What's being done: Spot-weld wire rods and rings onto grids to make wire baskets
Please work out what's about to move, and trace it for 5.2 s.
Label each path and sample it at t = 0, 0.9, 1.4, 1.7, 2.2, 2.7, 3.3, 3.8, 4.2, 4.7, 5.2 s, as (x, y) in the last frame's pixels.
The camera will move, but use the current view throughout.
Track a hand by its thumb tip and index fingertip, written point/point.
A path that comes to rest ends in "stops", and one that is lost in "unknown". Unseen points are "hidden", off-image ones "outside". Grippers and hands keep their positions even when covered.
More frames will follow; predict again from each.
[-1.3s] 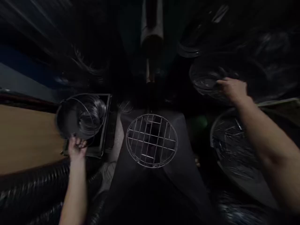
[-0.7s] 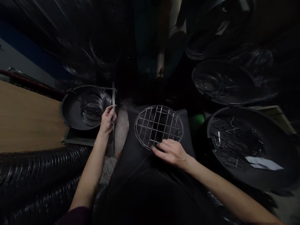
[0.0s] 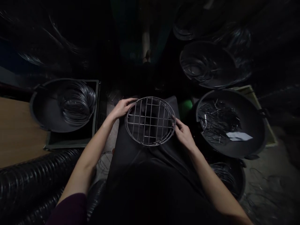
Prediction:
round wire grid basket: (150, 121) (154, 120) (156, 116) (155, 115) (152, 117) (152, 116) (155, 115) (136, 120) (134, 122) (150, 103) (148, 96)
short wire rod: hidden hidden hidden hidden hidden hidden hidden hidden hidden (187, 108) (148, 91)
left hand: (136, 103)/(138, 100) (136, 110)/(137, 104) (137, 111)/(138, 105) (136, 110)/(137, 104) (136, 111)/(137, 105) (139, 112)/(141, 104) (138, 110)/(140, 104) (133, 103)/(135, 98) (141, 106)/(140, 86) (147, 115)/(146, 92) (140, 106)/(141, 86)
right hand: (172, 121)/(170, 114) (172, 127)/(172, 121) (168, 143)/(169, 132) (158, 145)/(169, 130) (176, 130)/(175, 121) (171, 133)/(172, 121) (160, 149)/(170, 132) (195, 129)/(191, 124) (205, 116)/(208, 118) (192, 113)/(189, 112) (153, 105)/(147, 98)

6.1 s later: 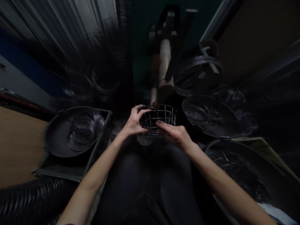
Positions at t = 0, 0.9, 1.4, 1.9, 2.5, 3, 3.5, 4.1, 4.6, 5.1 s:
round wire grid basket: (157, 119) (156, 120) (154, 117) (155, 115) (154, 106) (145, 120) (155, 128) (156, 125) (157, 121) (155, 120)
short wire rod: hidden hidden hidden hidden hidden hidden (156, 130) (157, 121) (158, 115) (157, 113)
left hand: (149, 129)/(150, 111) (148, 125)/(149, 108) (149, 118)/(149, 101) (152, 114)/(150, 98) (142, 122)/(136, 102) (137, 129)/(123, 105) (149, 137)/(151, 122) (150, 134)/(151, 117) (151, 128)/(152, 111) (151, 126)/(152, 110)
right hand: (161, 129)/(155, 124) (167, 124)/(165, 122) (164, 114)/(165, 115) (162, 109)/(163, 108) (225, 165)/(225, 162) (235, 161)/(232, 162) (155, 135)/(155, 131) (158, 133)/(154, 127) (159, 127)/(154, 121) (159, 125)/(156, 118)

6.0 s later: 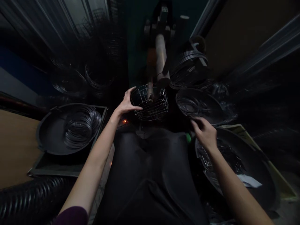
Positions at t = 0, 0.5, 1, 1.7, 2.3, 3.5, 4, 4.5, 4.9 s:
round wire grid basket: (150, 103) (148, 104) (151, 112) (154, 115) (154, 111) (151, 103) (149, 106) (152, 118) (155, 119)
left hand: (143, 110)/(137, 88) (138, 110)/(126, 92) (144, 119)/(140, 102) (149, 123)/(150, 109) (149, 118)/(150, 103) (145, 108)/(140, 87) (138, 114)/(126, 96) (145, 126)/(144, 108) (147, 126)/(151, 112)
right hand: (191, 124)/(191, 122) (207, 165)/(206, 166) unknown

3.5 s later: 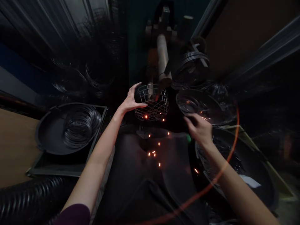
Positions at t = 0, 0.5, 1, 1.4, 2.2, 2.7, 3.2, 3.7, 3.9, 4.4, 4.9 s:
round wire grid basket: (151, 103) (149, 106) (153, 118) (156, 119) (156, 117) (156, 113) (153, 113) (152, 109) (151, 106) (150, 104) (148, 111)
short wire rod: hidden hidden hidden (159, 121) (158, 115) (156, 107) (156, 106) hidden hidden hidden hidden
left hand: (146, 108)/(141, 87) (139, 114)/(127, 96) (145, 126)/(145, 108) (148, 126)/(152, 112) (148, 126)/(152, 111) (147, 120)/(150, 104) (148, 118)/(150, 102) (148, 110)/(148, 95) (148, 107)/(148, 92) (140, 112)/(130, 95) (141, 115)/(129, 96)
right hand: (186, 120)/(185, 119) (205, 170)/(204, 169) unknown

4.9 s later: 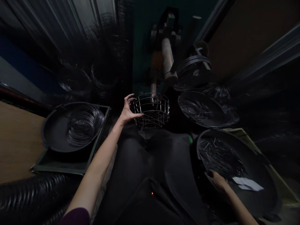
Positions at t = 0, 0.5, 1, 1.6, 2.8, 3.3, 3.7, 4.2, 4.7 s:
round wire grid basket: (151, 111) (155, 116) (155, 118) (158, 116) (153, 107) (153, 106) (151, 113) (157, 120) (161, 120)
short wire rod: hidden hidden (187, 137) (160, 112) hidden hidden hidden hidden hidden
short wire rod: hidden hidden hidden hidden hidden hidden hidden (181, 130) (166, 120)
left hand: (144, 115)/(133, 96) (149, 122)/(146, 103) (150, 125)/(151, 112) (154, 122)/(153, 108) (152, 107)/(151, 93) (142, 114)/(135, 95) (141, 120)/(132, 100) (152, 127)/(154, 113) (155, 128)/(158, 116)
right hand: (207, 173)/(205, 173) (215, 171)/(213, 166) (193, 144)/(188, 141) (161, 122)/(156, 118) (164, 104)/(163, 104) (204, 149)/(205, 149) (210, 177)/(210, 177) (182, 134)/(178, 130) (163, 127)/(162, 122)

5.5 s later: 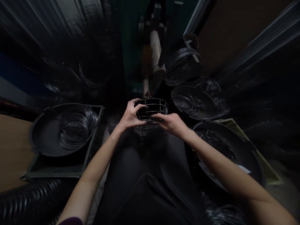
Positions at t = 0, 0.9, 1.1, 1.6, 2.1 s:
short wire rod: (153, 112) (158, 118) (154, 111) (152, 108) (152, 102)
left hand: (146, 122)/(146, 108) (148, 125)/(149, 111) (146, 124)/(147, 110) (145, 120)/(146, 105) (145, 113)/(145, 98)
right hand: (155, 121)/(151, 116) (157, 123)/(156, 122) (154, 122)/(150, 116) (154, 117)/(150, 114) (153, 111)/(150, 107)

